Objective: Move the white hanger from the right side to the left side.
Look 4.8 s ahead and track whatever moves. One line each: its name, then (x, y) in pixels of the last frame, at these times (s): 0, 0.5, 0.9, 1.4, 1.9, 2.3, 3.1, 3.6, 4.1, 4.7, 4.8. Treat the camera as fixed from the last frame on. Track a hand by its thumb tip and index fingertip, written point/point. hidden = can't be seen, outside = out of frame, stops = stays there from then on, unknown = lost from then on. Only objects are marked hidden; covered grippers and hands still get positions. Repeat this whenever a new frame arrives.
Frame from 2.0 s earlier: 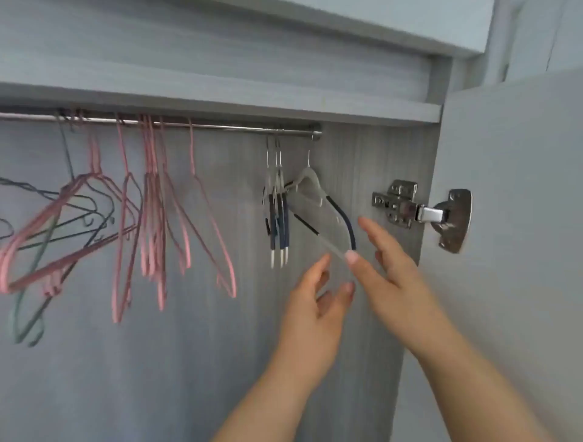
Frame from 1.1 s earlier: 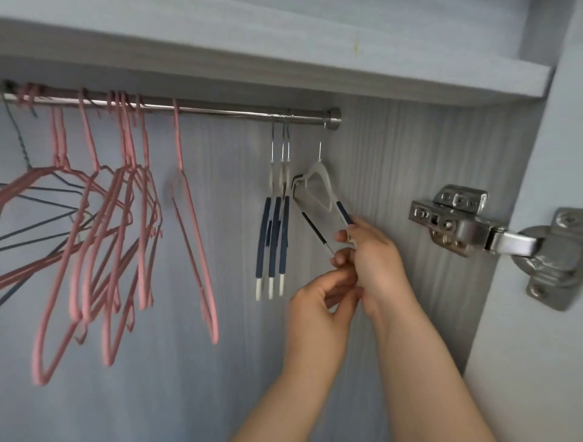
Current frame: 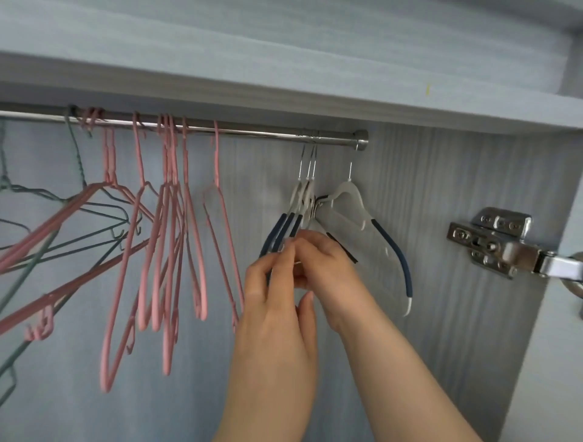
white hanger with navy grips: (305, 219) (314, 216) (325, 228) (315, 246) (300, 268) (261, 353) (254, 329) (310, 236) (325, 232) (312, 245) (312, 245)
white hanger with navy grips: (291, 221) (295, 230) (287, 229) (217, 227) (191, 240) (185, 241) (185, 241) (185, 241) (185, 241) (177, 230) (179, 230)
white hanger with navy grips: (281, 221) (287, 230) (276, 226) (206, 223) (179, 236) (172, 235) stops
left hand: (314, 290)/(309, 234) (319, 273)/(310, 217) (327, 222)/(313, 176) (255, 202)/(223, 194) (262, 250)/(220, 199) (232, 321)/(222, 324) (246, 371)/(253, 337) (344, 335)/(330, 272) (349, 302)/(349, 270) (189, 321)/(139, 256) (183, 318)/(123, 263)
right hand: (285, 243)/(278, 243) (318, 215)/(318, 230) (333, 249)/(323, 257) (331, 254)/(326, 255) (332, 297)/(320, 304) (346, 361)/(355, 379) (248, 334)/(241, 333) (314, 212)/(308, 222) (328, 208)/(320, 219) (174, 219)/(188, 212) (169, 218)/(182, 220)

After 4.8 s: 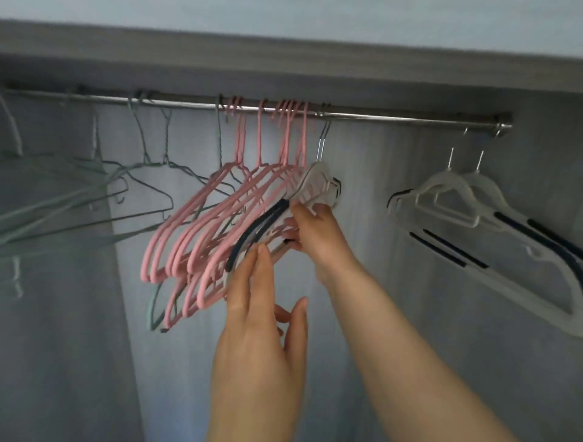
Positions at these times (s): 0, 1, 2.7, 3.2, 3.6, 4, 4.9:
white hanger with navy grips: (295, 210) (329, 292) (407, 229) (413, 225) (423, 234) stops
white hanger with navy grips: (282, 208) (282, 208) (282, 208) (282, 208) (295, 208) (316, 193) (326, 290)
left hand: (320, 290)/(275, 233) (291, 326)/(309, 312) (437, 371)/(408, 286) (380, 338)/(378, 296) (266, 299)/(235, 240) (278, 274)/(260, 217) (301, 322)/(310, 294)
right hand: (290, 198)/(296, 201) (325, 282)/(323, 283) (408, 241)/(392, 231) (415, 232)/(436, 203) (273, 213)/(274, 208) (296, 188)/(288, 202) (314, 289)/(309, 299)

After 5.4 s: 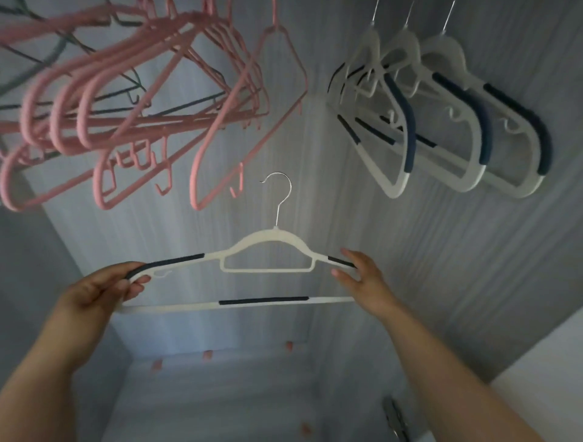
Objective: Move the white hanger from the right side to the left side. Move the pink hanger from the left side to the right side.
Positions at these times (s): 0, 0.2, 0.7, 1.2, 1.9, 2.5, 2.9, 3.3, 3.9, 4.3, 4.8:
white hanger with navy grips: (260, 269) (250, 282) (314, 261) (315, 128) (348, 54) (369, 102) stops
pink hanger: (255, 105) (255, 105) (255, 105) (255, 105) (255, 105) (255, 105) (235, 81) (259, 100) (337, 107) (350, 107) (350, 107)
pink hanger: hidden hidden hidden hidden hidden hidden hidden (180, 68) (180, 68) (180, 68) (203, 53)
left hand: (126, 278)/(146, 270) (125, 285)/(141, 271) (335, 325)/(329, 295) (353, 261)/(315, 192) (257, 214)/(243, 137) (289, 218)/(252, 148) (187, 184)/(162, 117) (198, 177)/(212, 151) (344, 212)/(344, 209) (143, 139)/(90, 42) (154, 151)/(144, 94)
right hand: (334, 271)/(338, 253) (326, 280)/(332, 295) (333, 254)/(317, 253) (328, 163)/(303, 162) (289, 116)/(342, 21) (262, 100)/(293, 52) (202, 61)/(220, 79) (263, 55)/(238, 41) (343, 70)/(336, 69) (151, 22)/outside (142, 88)/(143, 89)

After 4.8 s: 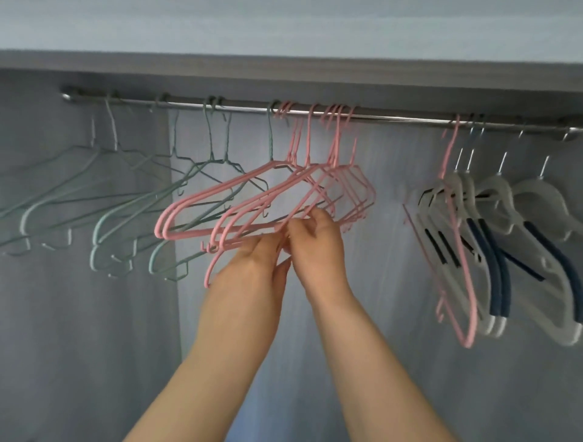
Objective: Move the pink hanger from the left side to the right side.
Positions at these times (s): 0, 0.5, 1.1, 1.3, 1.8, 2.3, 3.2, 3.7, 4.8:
pink hanger: (328, 200) (355, 184) (342, 233) (338, 261) (312, 361) (351, 393) (346, 215) (369, 233) (331, 226)
pink hanger: hidden hidden (298, 226) (298, 226) (298, 226) (298, 226) (298, 226) (298, 226) (341, 212)
left hand: (287, 261)/(289, 225) (324, 232)/(318, 185) (334, 256)/(350, 242) (312, 280)/(330, 282) (211, 342)/(224, 359) (279, 408)/(279, 386) (345, 328)/(362, 281) (355, 345)/(364, 301) (311, 288)/(332, 279)
right hand: (287, 219)/(285, 216) (338, 202)/(330, 208) (334, 236)/(326, 243) (339, 272)/(331, 264) (391, 385)/(408, 363) (369, 403)/(350, 397) (369, 221)/(353, 206) (380, 246)/(386, 233) (334, 236)/(322, 230)

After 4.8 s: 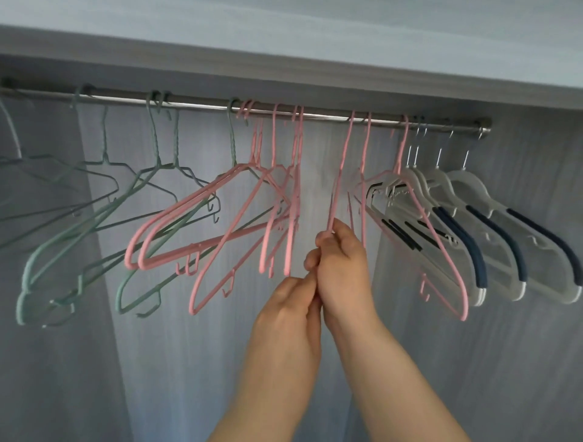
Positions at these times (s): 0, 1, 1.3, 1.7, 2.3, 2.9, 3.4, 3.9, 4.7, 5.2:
pink hanger: (334, 214) (377, 233) stops
pink hanger: (293, 214) (283, 209) (266, 204) (287, 208) (315, 204) (323, 206) (309, 339) (296, 409) hidden hidden
pink hanger: hidden hidden hidden hidden (281, 222) (281, 222) (281, 222) (281, 222) (281, 222) (256, 218)
left hand: (319, 294)/(335, 281) (290, 266)/(293, 228) (251, 256)/(268, 218) (221, 263)/(227, 230) (242, 287)/(261, 251) (301, 335)/(313, 291) (289, 330)/(280, 291) (249, 395)/(245, 369) unknown
right hand: (323, 237)/(315, 233) (285, 220)/(273, 215) (257, 217)/(258, 229) (286, 198)/(274, 210) (315, 193)/(328, 202) (340, 173)/(336, 173) (336, 345)/(316, 353) (393, 415)/(405, 432) unknown

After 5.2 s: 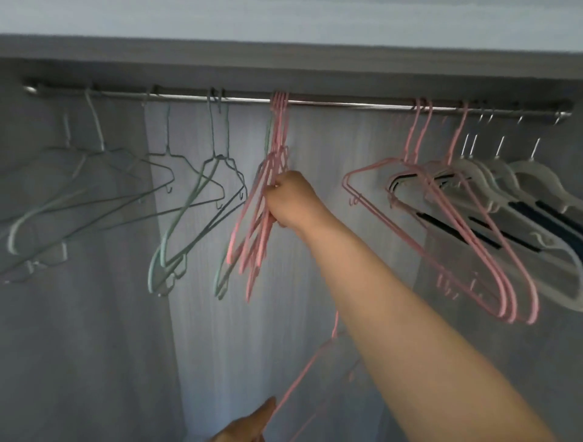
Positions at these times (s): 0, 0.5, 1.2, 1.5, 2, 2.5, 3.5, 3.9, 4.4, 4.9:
pink hanger: hidden hidden (364, 207) (362, 206) (371, 214) (354, 217) stops
pink hanger: (302, 207) (284, 204) (284, 204) (284, 204) (284, 204) (294, 202) (299, 180) (310, 287) (287, 374) (231, 336)
bunch of pink hangers: (270, 208) (272, 209) (272, 209) (272, 209) (272, 209) (276, 193) (228, 195) (225, 198) stops

